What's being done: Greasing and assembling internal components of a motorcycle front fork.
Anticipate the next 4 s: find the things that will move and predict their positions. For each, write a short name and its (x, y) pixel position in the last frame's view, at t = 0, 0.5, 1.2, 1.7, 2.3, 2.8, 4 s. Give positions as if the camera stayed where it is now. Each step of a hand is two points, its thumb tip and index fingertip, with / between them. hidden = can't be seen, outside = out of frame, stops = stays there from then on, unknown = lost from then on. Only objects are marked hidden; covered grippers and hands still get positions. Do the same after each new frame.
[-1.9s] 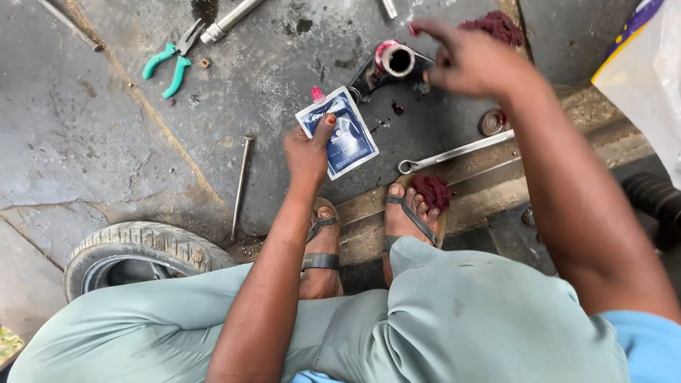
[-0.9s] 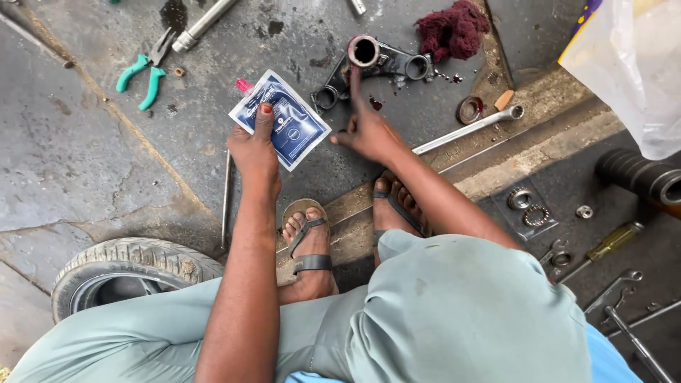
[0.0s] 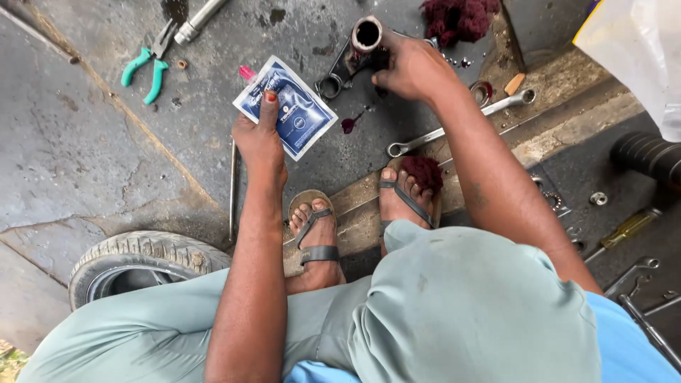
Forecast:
blue grease pouch with pink spout: (286, 109) (286, 106) (289, 107) (297, 109) (330, 107) (328, 107) (317, 114)
caged ball bearing ring: (550, 201) (550, 201) (550, 201) (550, 201) (550, 201) (557, 210) (436, 28)
left hand: (270, 101)/(274, 99) (271, 92)/(274, 90) (274, 96)/(276, 95) (283, 94)/(285, 96) (329, 95)/(323, 92) (330, 93)/(322, 93) (316, 100)/(314, 102)
right hand: (374, 87)/(375, 44) (349, 97)/(377, 25) (354, 100)/(382, 22) (360, 115)/(386, 58) (572, 218)/(603, 209) (546, 215)/(589, 207) (464, 31)/(438, 4)

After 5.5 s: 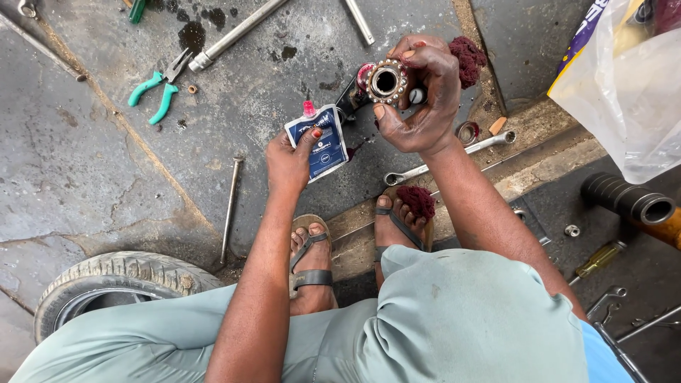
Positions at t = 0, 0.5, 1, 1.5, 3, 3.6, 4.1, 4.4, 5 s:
blue grease pouch with pink spout: (318, 143) (316, 143) (317, 144) (316, 145) (316, 143) (315, 141) (313, 139) (313, 138) (333, 147)
caged ball bearing ring: (386, 81) (379, 77) (380, 77) (371, 75) (378, 78) stops
left hand: (318, 131)/(313, 134) (317, 130)/(313, 131) (316, 133)/(309, 136) (317, 133)/(312, 133) (317, 130)/(310, 134) (313, 128)/(309, 129) (312, 128)/(309, 128) (313, 125)/(309, 130) (330, 137)/(330, 139)
right hand: (382, 103)/(410, 62) (378, 89)/(403, 61) (377, 92)/(400, 55) (392, 98)/(381, 53) (382, 124)/(385, 74) (384, 110)/(389, 70) (378, 114)/(384, 86) (383, 114)/(371, 70) (381, 118)/(391, 99)

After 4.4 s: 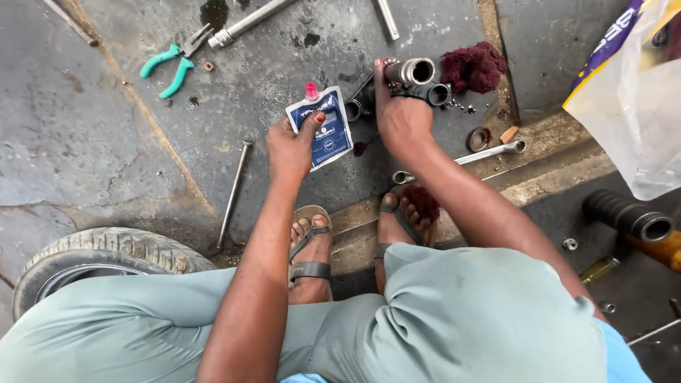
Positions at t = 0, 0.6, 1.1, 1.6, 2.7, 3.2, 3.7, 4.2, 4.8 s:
blue grease pouch with pink spout: (321, 129) (341, 140) (379, 147) (379, 159) (354, 145) (357, 136) (351, 133) (291, 120) (297, 122)
left hand: (323, 115)/(318, 120) (339, 129)/(338, 131) (379, 154)/(375, 151) (381, 140)/(377, 139) (353, 126)/(350, 125) (355, 117)/(349, 118) (348, 114)/(346, 118) (279, 99)/(280, 103) (288, 101)/(288, 104)
right hand: (392, 112)/(385, 66) (391, 115)/(402, 97) (388, 139)/(421, 105) (386, 144)/(405, 106) (448, 77)/(451, 45) (403, 77)/(385, 60) (445, 95)/(421, 57) (386, 111)/(404, 63) (404, 125)/(390, 77)

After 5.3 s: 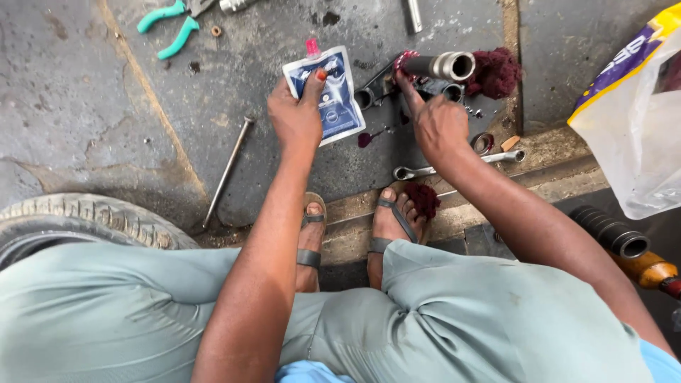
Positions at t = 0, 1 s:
right hand: (427, 116)/(405, 76) (379, 127)/(426, 73)

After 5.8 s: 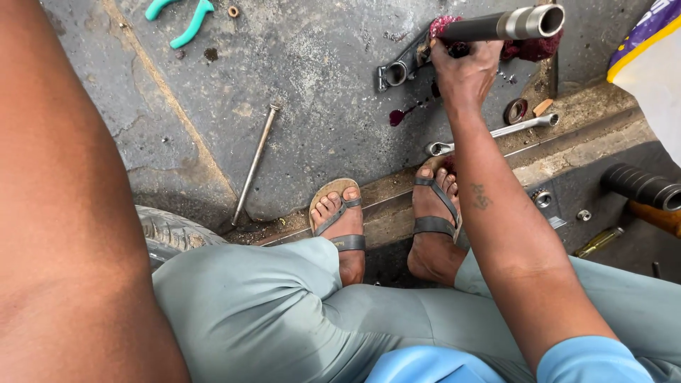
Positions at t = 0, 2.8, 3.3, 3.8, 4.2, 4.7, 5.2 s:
right hand: (441, 42)/(457, 35) (444, 64)/(494, 28) (392, 89)/(449, 57) (415, 66)/(476, 42) (340, 89)/(368, 23) outside outside

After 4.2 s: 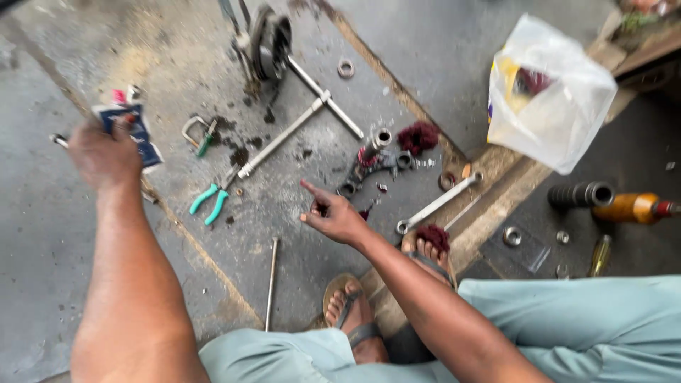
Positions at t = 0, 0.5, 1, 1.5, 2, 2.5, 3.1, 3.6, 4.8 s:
blue grease pouch with pink spout: (130, 136) (149, 110) (60, 71) outside (250, 165) (371, 221) (373, 224) (369, 226) (359, 238)
left hand: (124, 122)/(111, 126) (148, 93)/(131, 97) (24, 57)/(24, 48) outside (258, 147)/(255, 142) (379, 219)/(370, 212) (375, 221)/(366, 214) (370, 217)/(368, 217) (361, 225)/(354, 229)
right hand: (306, 218)/(307, 177) (380, 66)/(394, 18) outside (383, 53)/(379, 60) (460, 129)/(450, 90) (390, 229)/(398, 196) (384, 218)/(392, 181) (380, 217)/(386, 178) (381, 218)/(369, 204)

